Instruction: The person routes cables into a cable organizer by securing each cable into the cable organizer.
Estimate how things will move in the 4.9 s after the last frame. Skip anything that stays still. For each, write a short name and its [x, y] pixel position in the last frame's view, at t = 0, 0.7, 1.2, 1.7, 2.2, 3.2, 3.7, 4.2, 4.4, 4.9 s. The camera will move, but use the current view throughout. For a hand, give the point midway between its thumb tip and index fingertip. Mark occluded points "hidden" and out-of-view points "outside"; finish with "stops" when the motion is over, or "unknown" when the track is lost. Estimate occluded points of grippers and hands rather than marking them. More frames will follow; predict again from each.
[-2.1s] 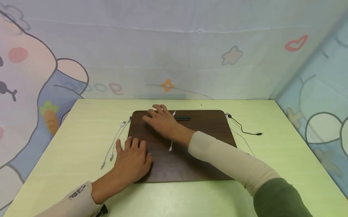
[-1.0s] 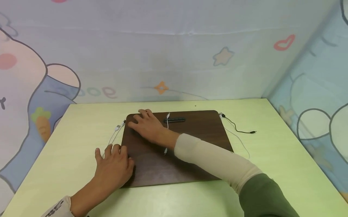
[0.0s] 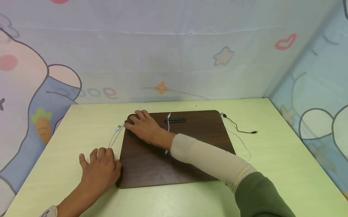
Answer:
left hand: [116, 158] [108, 160] stops
right hand: [134, 127] [130, 127] [129, 126] [129, 125] [130, 125] [128, 125] stops

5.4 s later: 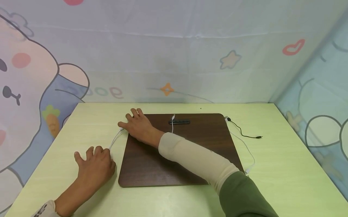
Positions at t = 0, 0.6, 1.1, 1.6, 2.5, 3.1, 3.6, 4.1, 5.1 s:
short white USB cable: [113, 143] [115, 143] [122, 144] [126, 142] [131, 141] [135, 140] [137, 140] [140, 139] [146, 139]
left hand: [113, 158] [113, 157] [116, 157] [121, 157] [128, 155] [131, 154] [133, 154] [135, 154] [139, 154]
right hand: [129, 125] [131, 124] [137, 123] [140, 123] [145, 121] [147, 121] [148, 120] [151, 120] [155, 121]

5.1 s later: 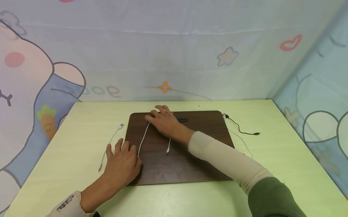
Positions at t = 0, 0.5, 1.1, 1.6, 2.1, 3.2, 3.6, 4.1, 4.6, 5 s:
short white USB cable: [144, 137] [147, 136] [152, 136] [155, 135] [159, 134] [164, 134] [167, 133] [170, 131] [173, 132] [174, 132]
left hand: [137, 153] [142, 151] [147, 150] [152, 149] [155, 149] [163, 148] [165, 147] [169, 146] [172, 146] [173, 146]
right hand: [152, 119] [154, 118] [158, 117] [160, 117] [164, 117] [167, 116] [169, 116] [172, 116] stops

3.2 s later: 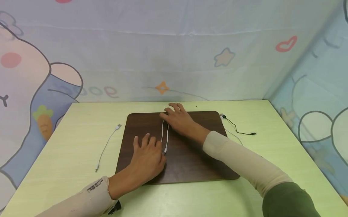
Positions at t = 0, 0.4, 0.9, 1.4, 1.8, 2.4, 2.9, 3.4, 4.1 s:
short white USB cable: [162, 134] [165, 133] [168, 132] [170, 132] stops
left hand: [160, 148] [162, 147] [167, 147] [169, 147] [171, 146] [173, 146] stops
right hand: [165, 117] [167, 116] [169, 116] [170, 115] stops

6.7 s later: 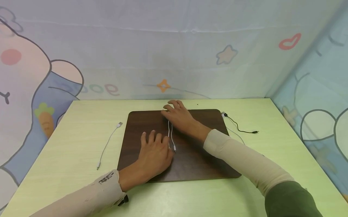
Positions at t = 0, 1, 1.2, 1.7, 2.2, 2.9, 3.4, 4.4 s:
left hand: [167, 143] [157, 146] [155, 146] [147, 149] [141, 150] [133, 152] [128, 154] [110, 158]
right hand: [165, 113] [160, 116] [158, 116] [155, 118] [151, 119] [145, 121] [140, 123] [131, 125]

